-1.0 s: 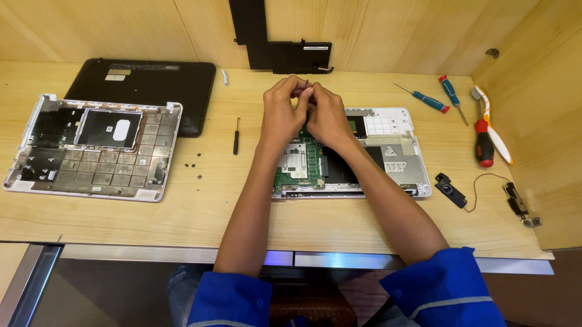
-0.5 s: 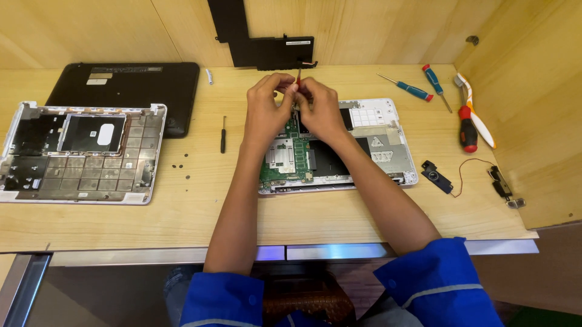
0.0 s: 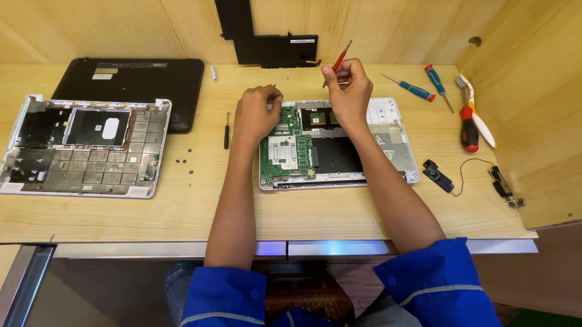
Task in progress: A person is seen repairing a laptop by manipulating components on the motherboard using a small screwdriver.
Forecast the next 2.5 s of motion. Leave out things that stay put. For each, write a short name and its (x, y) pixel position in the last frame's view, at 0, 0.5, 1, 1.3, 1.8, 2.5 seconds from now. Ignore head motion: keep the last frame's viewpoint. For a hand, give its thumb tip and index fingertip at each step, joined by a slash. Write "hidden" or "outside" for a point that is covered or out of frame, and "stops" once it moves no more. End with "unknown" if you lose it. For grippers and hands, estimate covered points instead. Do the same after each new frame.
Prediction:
left hand: (277, 100)/(280, 100) (284, 107)/(283, 107) (280, 103)/(280, 107) (286, 94)/(281, 98) (267, 93)/(268, 98) (272, 101)/(272, 109)
right hand: (324, 66)/(336, 74) (335, 62)/(346, 72) (335, 63)/(345, 73) (335, 62)/(343, 71) (327, 67)/(330, 72) (322, 69)/(326, 77)

